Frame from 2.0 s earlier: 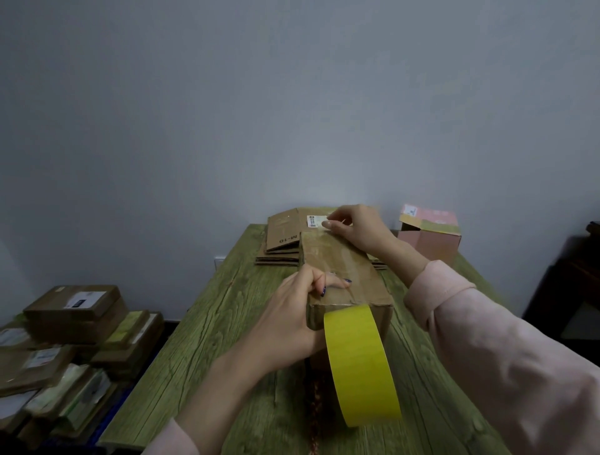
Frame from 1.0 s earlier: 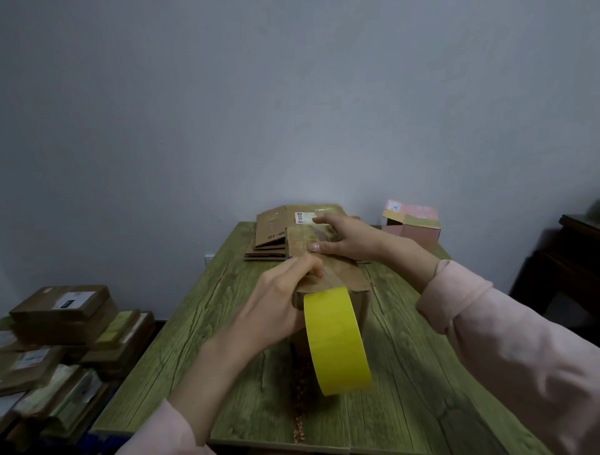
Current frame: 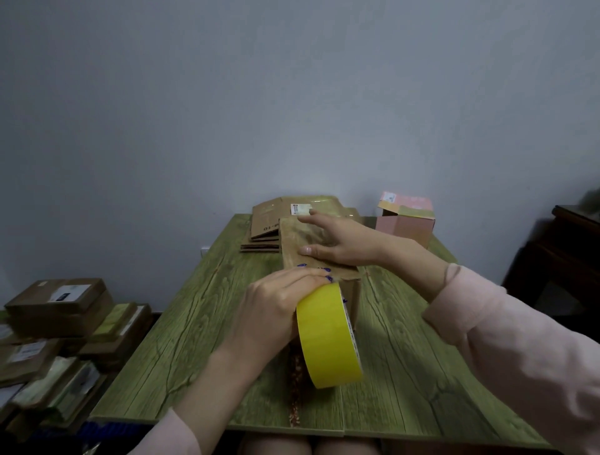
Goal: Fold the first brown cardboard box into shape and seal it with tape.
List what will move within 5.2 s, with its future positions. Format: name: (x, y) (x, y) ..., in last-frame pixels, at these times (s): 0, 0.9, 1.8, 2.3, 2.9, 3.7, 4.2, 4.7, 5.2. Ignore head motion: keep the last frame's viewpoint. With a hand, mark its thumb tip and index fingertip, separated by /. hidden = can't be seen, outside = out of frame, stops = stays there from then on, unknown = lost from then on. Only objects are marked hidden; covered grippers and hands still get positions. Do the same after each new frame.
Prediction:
yellow tape roll: (329, 336) (329, 336) (329, 336) (329, 336) (329, 336) (329, 336) (329, 336) (329, 336) (313, 314)
left hand: (316, 291)/(328, 278) (321, 296)/(325, 277) (324, 291)/(327, 262) (325, 292)/(328, 260) (306, 214)/(308, 202) (309, 261)/(332, 252) (309, 261)/(336, 266) (305, 316)/(300, 315) (333, 331)/(329, 316)
right hand: (300, 250)/(297, 214) (309, 275)/(293, 237) (286, 218)/(285, 213) (303, 199)/(312, 203) (318, 214)/(311, 203) (321, 216)/(314, 206) (323, 213)/(317, 205) (328, 249)/(318, 230) (307, 256)/(315, 235)

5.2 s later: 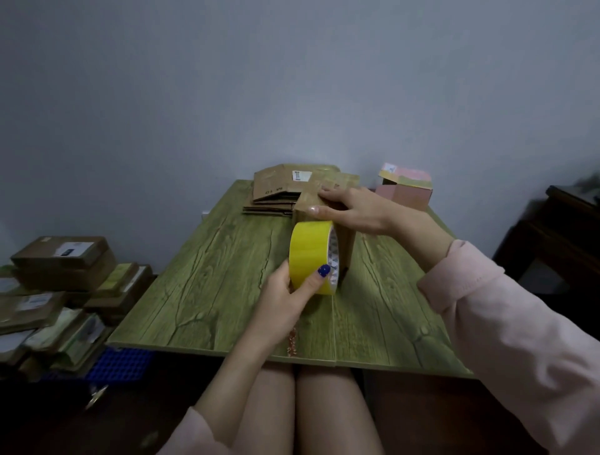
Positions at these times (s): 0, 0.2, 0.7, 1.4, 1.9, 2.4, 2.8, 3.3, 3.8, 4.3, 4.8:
yellow tape roll: (314, 258) (311, 256) (314, 281) (315, 277) (311, 277) (310, 278) (310, 278) (314, 282) (310, 302) stops
pale green utility knife: (445, 278) (445, 278) (445, 278) (445, 278) (445, 278) (443, 276) (395, 175) (323, 212) (322, 210) (321, 191) (338, 222)
left hand: (331, 272)/(328, 261) (326, 256)/(328, 256) (332, 273)/(330, 277) (330, 272)/(329, 277) (323, 270)/(304, 252) (309, 243)/(299, 236) (323, 257)/(301, 249) (322, 245)/(313, 276) (319, 251)/(302, 285) (316, 256)/(316, 258) (318, 258)/(317, 257)
right hand: (310, 209)/(317, 194) (312, 214)/(314, 189) (307, 212)/(307, 191) (308, 226)/(309, 196) (416, 220)/(414, 216) (441, 273)/(456, 278) (371, 189)/(379, 198) (317, 223)/(328, 218) (320, 218)/(334, 217) (318, 202)/(315, 205) (332, 224)/(330, 214)

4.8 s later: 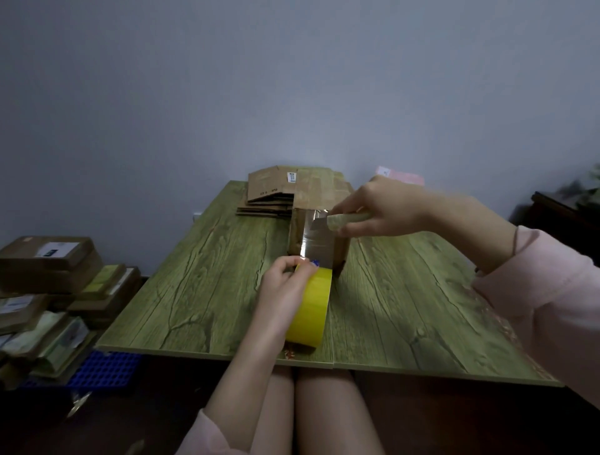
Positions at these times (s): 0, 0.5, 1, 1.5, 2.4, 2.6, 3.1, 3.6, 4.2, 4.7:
small brown cardboard box: (319, 212) (319, 212) (319, 212) (319, 212) (312, 212) (311, 211) (313, 213) (311, 211) (317, 213) (388, 136)
yellow tape roll: (308, 306) (310, 304) (310, 302) (310, 306) (293, 304) (293, 303) (293, 304) (294, 303) (291, 307) (293, 264)
pale green utility knife: (343, 221) (332, 231) (340, 243) (391, 299) (380, 290) stops
left hand: (317, 259)/(316, 258) (315, 257)/(313, 254) (316, 259)/(314, 257) (314, 268)/(313, 260) (299, 268)/(298, 257) (299, 268)/(299, 257) (298, 268)/(299, 260) (297, 268)/(298, 259) (296, 270)/(296, 261) (290, 238)/(290, 228)
right hand: (332, 225)/(329, 215) (331, 231)/(337, 221) (336, 239)/(349, 236) (388, 302)/(380, 279) (304, 203)/(312, 192) (301, 216)/(310, 191) (311, 209)/(310, 189) (304, 217)/(303, 189) (288, 197)/(315, 185) (429, 114)/(412, 121)

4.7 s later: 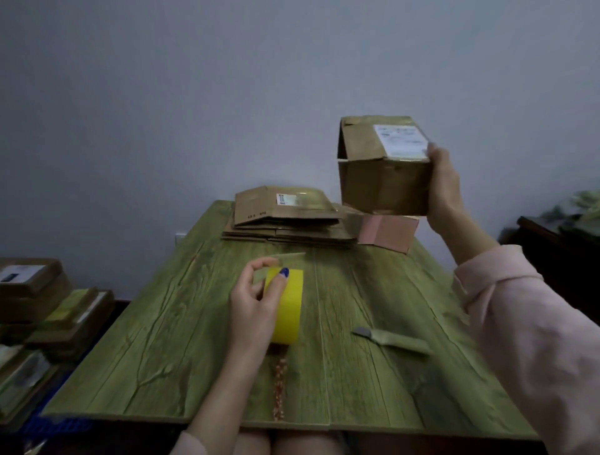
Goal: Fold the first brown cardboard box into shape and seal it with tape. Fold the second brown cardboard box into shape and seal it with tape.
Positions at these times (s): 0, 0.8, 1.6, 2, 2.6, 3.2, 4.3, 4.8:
small brown cardboard box: (385, 166) (390, 190) stops
yellow tape roll: (284, 306) (266, 292) (268, 296) (266, 301) (267, 306) (264, 305) (206, 271) (159, 284)
left hand: (281, 275)/(282, 265) (264, 266)/(262, 256) (264, 271)/(258, 258) (270, 276)/(244, 252) (259, 258)/(244, 228) (257, 255)/(254, 255) (213, 282)/(201, 258) (183, 301)/(176, 275)
right hand: (427, 145)/(408, 150) (395, 204)/(404, 184) (275, 261)/(268, 243) (262, 249)/(264, 251) (268, 252)/(267, 236) (272, 250)/(274, 251) (266, 215)/(265, 211) (345, 315)/(336, 287)

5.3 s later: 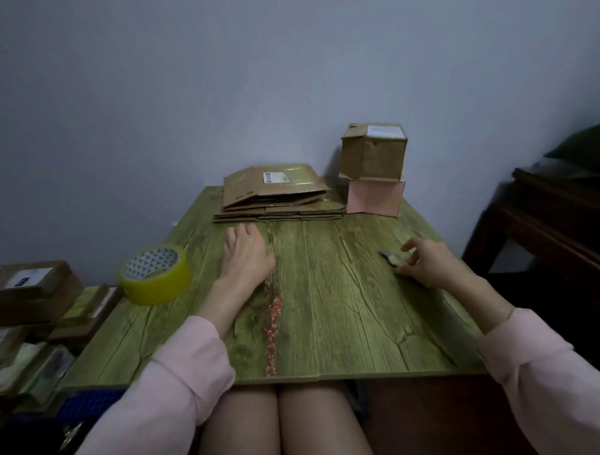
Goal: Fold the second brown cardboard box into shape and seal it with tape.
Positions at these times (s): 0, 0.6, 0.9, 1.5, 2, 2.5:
pale green utility knife: (396, 261) hidden hidden hidden (407, 267) (407, 267)
brown cardboard box with QR label: (274, 185) (273, 179) (275, 173) (277, 199) (310, 303) (305, 315)
left hand: (267, 249)/(251, 229) (273, 203)/(258, 195) (269, 195)/(254, 179) (259, 241)/(259, 230) (270, 361)/(277, 320) (275, 368)/(259, 307)
right hand: (391, 269)/(400, 250) (326, 191)/(326, 190) (334, 184)/(333, 181) (321, 197)/(325, 201) (390, 305)/(392, 279) (386, 326)/(392, 299)

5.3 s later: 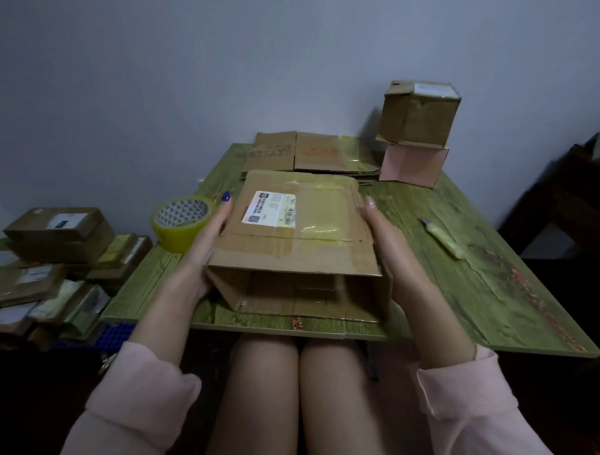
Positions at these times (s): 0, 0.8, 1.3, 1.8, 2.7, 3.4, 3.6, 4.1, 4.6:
brown cardboard box with QR label: (296, 239) (314, 238) (348, 188) (356, 201) (337, 199) (348, 204) (345, 205) (342, 189) (337, 191)
left hand: (235, 193)/(259, 213) (257, 263)/(257, 253) (247, 132)/(288, 172) (264, 122)/(292, 153) (260, 183)/(262, 177) (275, 105)/(274, 101) (304, 137)/(297, 116) (297, 149)/(306, 129) (298, 130)/(284, 124)
right hand: (360, 196)/(351, 202) (399, 276)/(388, 236) (469, 138)/(435, 140) (476, 143)/(438, 149) (388, 253)/(418, 185) (404, 133)/(421, 102) (404, 146)/(395, 126) (423, 146)/(400, 138) (396, 124)/(391, 125)

